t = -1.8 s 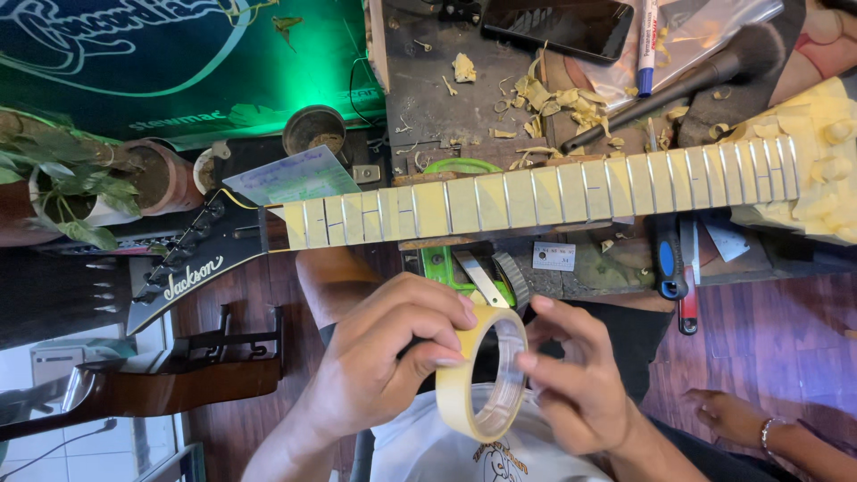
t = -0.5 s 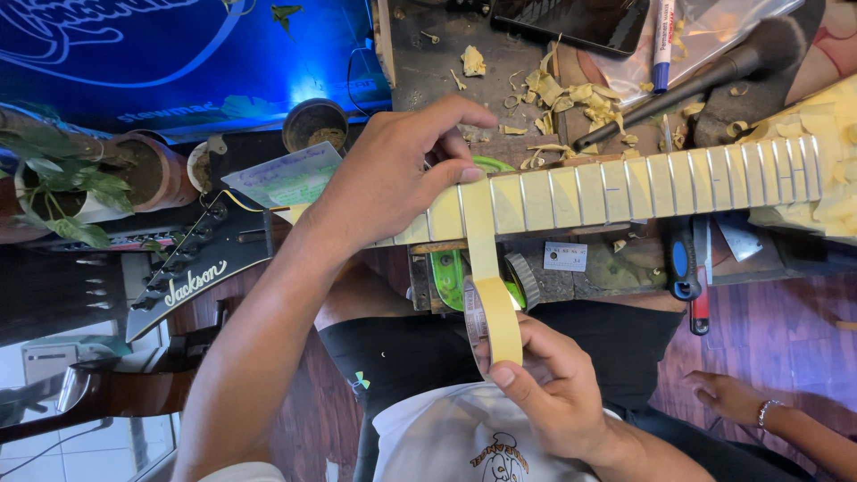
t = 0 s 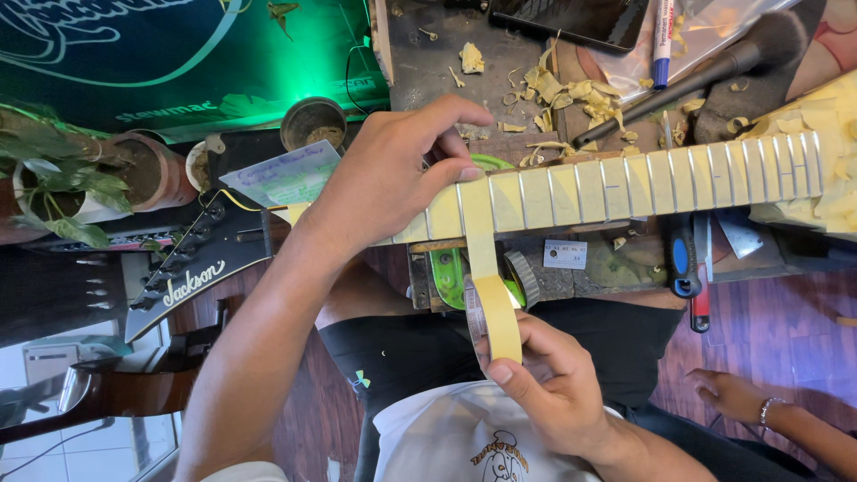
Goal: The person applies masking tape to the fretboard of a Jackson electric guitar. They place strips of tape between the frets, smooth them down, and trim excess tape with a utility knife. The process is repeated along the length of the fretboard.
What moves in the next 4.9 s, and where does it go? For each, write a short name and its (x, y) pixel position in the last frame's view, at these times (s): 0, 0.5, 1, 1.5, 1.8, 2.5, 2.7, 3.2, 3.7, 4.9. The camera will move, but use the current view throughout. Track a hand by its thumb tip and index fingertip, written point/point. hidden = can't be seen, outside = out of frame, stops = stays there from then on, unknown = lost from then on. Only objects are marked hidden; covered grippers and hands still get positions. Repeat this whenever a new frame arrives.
roll of yellow masking tape: (494, 328) (492, 326) (493, 324) (497, 324) (499, 325) (503, 324) (500, 324) (502, 331) (471, 322) (492, 326)
silver utility knife blade: (515, 297) (515, 297) (515, 297) (515, 297) (515, 297) (515, 297) (515, 297) (515, 297) (515, 297) (556, 285)
left hand: (474, 169)/(487, 130) (478, 171)/(485, 130) (470, 277)/(472, 177) (383, 239)/(470, 167) (384, 249)/(430, 164) (513, 329)/(480, 186) (514, 328)/(476, 209) (516, 362)/(489, 242) (493, 357)/(498, 348) (508, 364)/(521, 357)
right hand: (494, 365)/(483, 354) (481, 361)/(477, 350) (488, 360)/(483, 351) (495, 363)/(487, 353) (500, 368)/(490, 362) (509, 366)/(492, 353) (508, 367)/(496, 362) (504, 375)/(488, 354) (559, 357)/(549, 332) (607, 311)/(608, 297)

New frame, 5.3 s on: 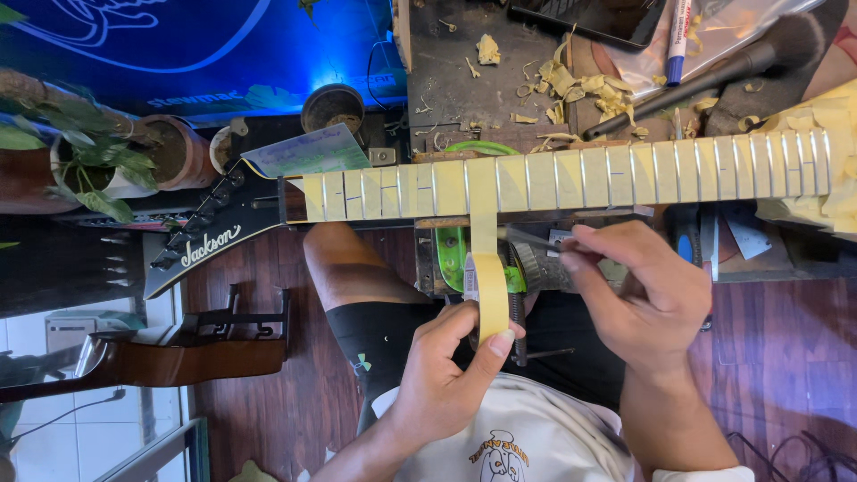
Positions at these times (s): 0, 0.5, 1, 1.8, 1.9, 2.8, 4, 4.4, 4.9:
roll of yellow masking tape: (490, 300) (491, 301) (501, 329) (593, 318) (613, 290) (605, 253) stops
silver utility knife blade: (536, 241) (495, 232) (508, 246) (783, 251) (775, 257) (712, 273) (694, 264) (669, 268) (657, 269)
left hand: (501, 333)/(519, 330) (505, 334)/(521, 331) (524, 373)/(533, 363) (583, 343)/(573, 362) (597, 318)/(589, 331) (490, 221)/(457, 147) (488, 229)/(462, 121) (502, 280)/(486, 275) (493, 287)/(489, 282)
right hand: (568, 251)/(579, 234) (556, 226)/(527, 232) (562, 244)/(541, 249) (772, 281)/(805, 250) (761, 285)/(796, 256) (720, 297)/(738, 264) (695, 295)/(712, 283) (675, 306)/(677, 298) (651, 304)/(662, 290)

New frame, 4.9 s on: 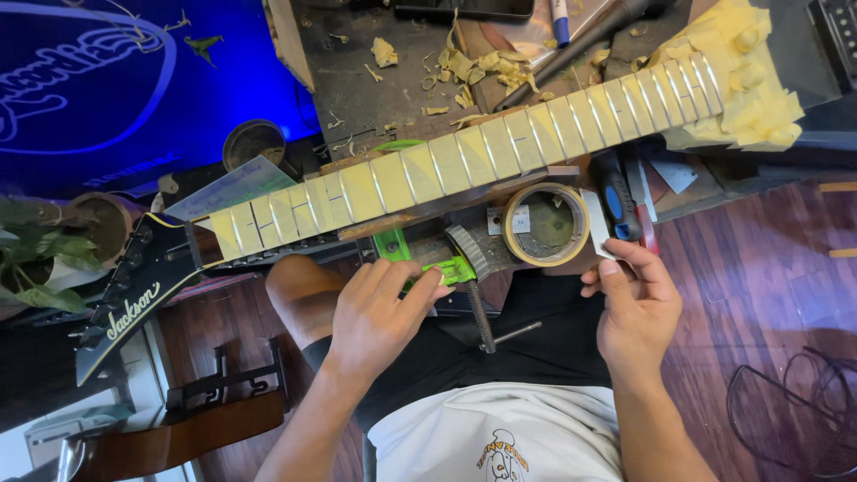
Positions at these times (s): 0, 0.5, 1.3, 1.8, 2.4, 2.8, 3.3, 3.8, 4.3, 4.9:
gray ridged abrasive strip: (467, 250) (467, 250) (467, 250) (467, 250) (467, 250) (467, 250) (467, 250) (473, 252) (475, 320) (476, 296)
small yellow scrap of tape: (441, 283) (457, 300) (509, 395) (489, 388) hidden hidden hidden hidden hidden hidden
left hand: (442, 283)/(437, 278) (450, 304)/(445, 306) (508, 396)/(500, 385) (474, 414)/(471, 380) (359, 340)/(343, 325) (336, 320)/(313, 319) (396, 320)/(391, 313) (465, 325)/(462, 314) (463, 314)/(450, 292) (440, 289)/(421, 282)
right hand: (605, 261)/(612, 245) (587, 279)/(596, 244) (521, 398)/(508, 379) (504, 384)/(489, 373) (561, 200)/(554, 178) (545, 223)/(533, 207) (525, 254)/(513, 250) (485, 274)/(481, 242) (496, 338)/(483, 315) (512, 306)/(506, 282)

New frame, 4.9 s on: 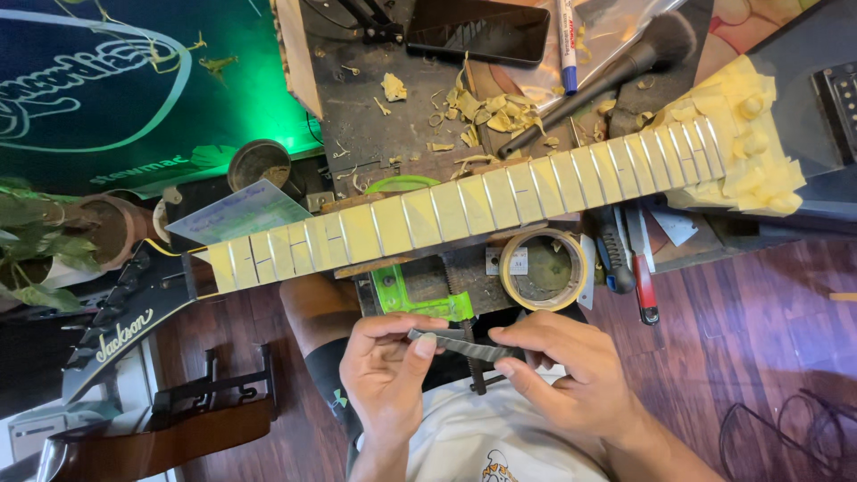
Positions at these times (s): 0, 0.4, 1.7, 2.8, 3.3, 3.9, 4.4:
gray ridged abrasive strip: (465, 347) (421, 331) (418, 310) (408, 290) stops
left hand: (429, 337)/(411, 327) (384, 321)/(357, 321) (392, 323)/(394, 306) (372, 260)/(369, 262) (373, 260)/(374, 262) (351, 292)/(366, 284) (282, 282)/(246, 234)
right hand: (500, 361)/(495, 336) (466, 356)/(456, 334) (451, 325)/(443, 314) (438, 194)/(387, 150) (449, 212)/(404, 158) (441, 301)/(397, 228) (466, 333)/(449, 284)

